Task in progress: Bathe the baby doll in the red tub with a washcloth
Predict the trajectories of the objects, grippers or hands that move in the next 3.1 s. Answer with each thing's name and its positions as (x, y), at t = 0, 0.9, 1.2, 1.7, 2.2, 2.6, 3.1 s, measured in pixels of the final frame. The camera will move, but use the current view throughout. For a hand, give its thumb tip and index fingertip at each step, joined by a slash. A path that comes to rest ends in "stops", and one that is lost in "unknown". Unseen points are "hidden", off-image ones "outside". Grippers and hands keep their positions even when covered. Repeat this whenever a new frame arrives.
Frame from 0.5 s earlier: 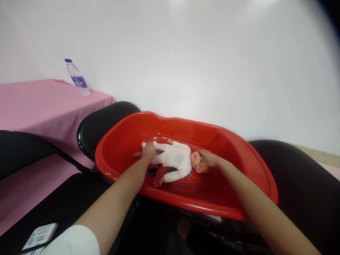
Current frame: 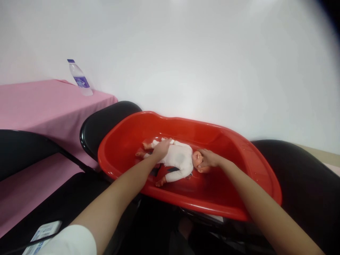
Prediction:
white washcloth: (162, 144) (148, 145) (173, 148) (167, 148) (152, 146) (176, 148) (163, 146)
left hand: (168, 146)/(171, 141) (162, 146)/(158, 136) (183, 160)/(189, 153) (179, 154)/(181, 149) (163, 147)/(161, 141) (186, 160)/(189, 154) (174, 151)/(176, 145)

